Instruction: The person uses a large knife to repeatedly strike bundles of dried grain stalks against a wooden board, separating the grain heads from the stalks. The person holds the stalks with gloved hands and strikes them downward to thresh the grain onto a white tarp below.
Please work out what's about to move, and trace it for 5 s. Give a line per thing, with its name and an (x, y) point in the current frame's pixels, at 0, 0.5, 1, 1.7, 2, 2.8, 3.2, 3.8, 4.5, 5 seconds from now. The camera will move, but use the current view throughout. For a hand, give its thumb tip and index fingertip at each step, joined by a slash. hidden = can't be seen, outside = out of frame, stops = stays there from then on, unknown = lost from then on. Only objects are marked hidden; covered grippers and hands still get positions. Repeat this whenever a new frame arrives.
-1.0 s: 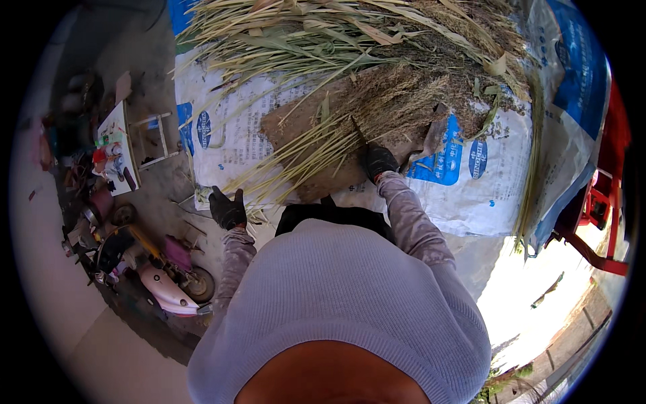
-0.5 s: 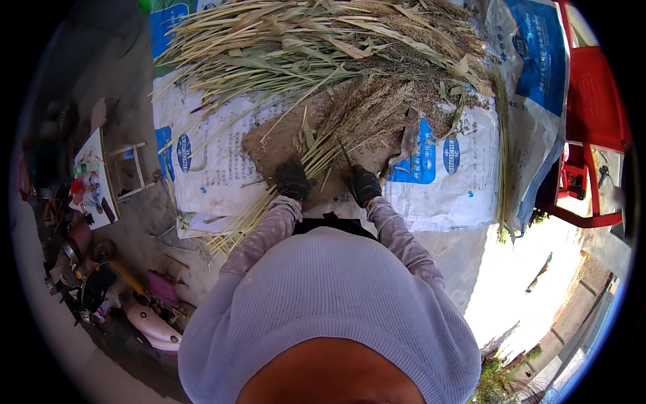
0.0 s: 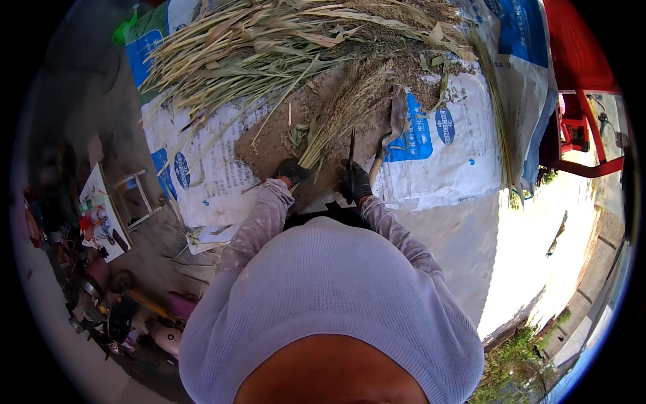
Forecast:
bundle of dried grain stalks: (317, 146) (321, 146) (316, 141) (316, 155) (319, 155) (309, 154) (310, 156) (316, 159) (321, 159) (322, 159)
black scissors: (351, 160) (333, 160) (428, 159) (422, 162) stops
large knife with wooden handle: (394, 126) (394, 126) (394, 126) (394, 126) (394, 126) (399, 121) (406, 122) (391, 117) stops
left hand: (309, 172)/(304, 167) (317, 175)/(319, 170) (306, 169)/(294, 160) (310, 179)/(309, 191) (314, 183)/(310, 192) (296, 175)/(289, 170) (298, 173)/(291, 167) (290, 188)/(282, 180) (301, 174)/(294, 167) (304, 174)/(298, 165)
right hand: (337, 171)/(341, 164) (319, 175)/(322, 164) (417, 166)/(429, 161) (335, 129)/(345, 130) (338, 134)/(340, 144) (375, 141)/(392, 138) (399, 129)/(417, 130) (312, 130)/(312, 119) (304, 118)/(303, 114) (295, 117)/(291, 115)

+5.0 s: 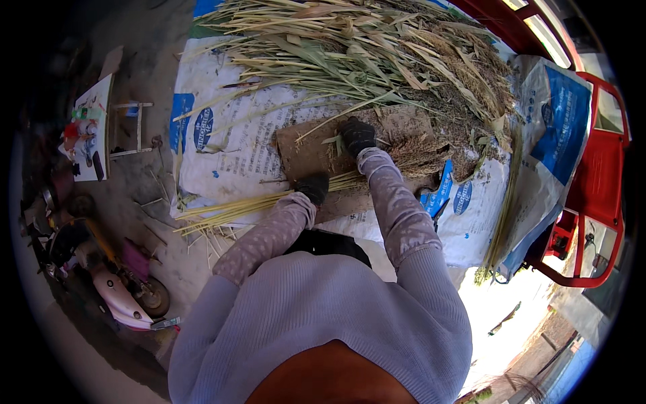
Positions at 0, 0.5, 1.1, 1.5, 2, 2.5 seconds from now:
large knife with wooden handle: (436, 180) (436, 180) (431, 173) (427, 177) (425, 170) (332, 192)
small green leaf scrap: (335, 140) (413, 180) (406, 177) (418, 198) (425, 211) (342, 226)
left hand: (325, 188)/(320, 177) (324, 183)/(321, 171) (324, 191)/(315, 185) (326, 205)/(314, 198) (327, 205)/(317, 199) (322, 201)/(316, 189)
right hand: (344, 132)/(341, 128) (419, 183)/(423, 176) (407, 187)/(418, 185) (413, 200)/(415, 198) (422, 202)/(425, 193) (345, 223)/(348, 203)

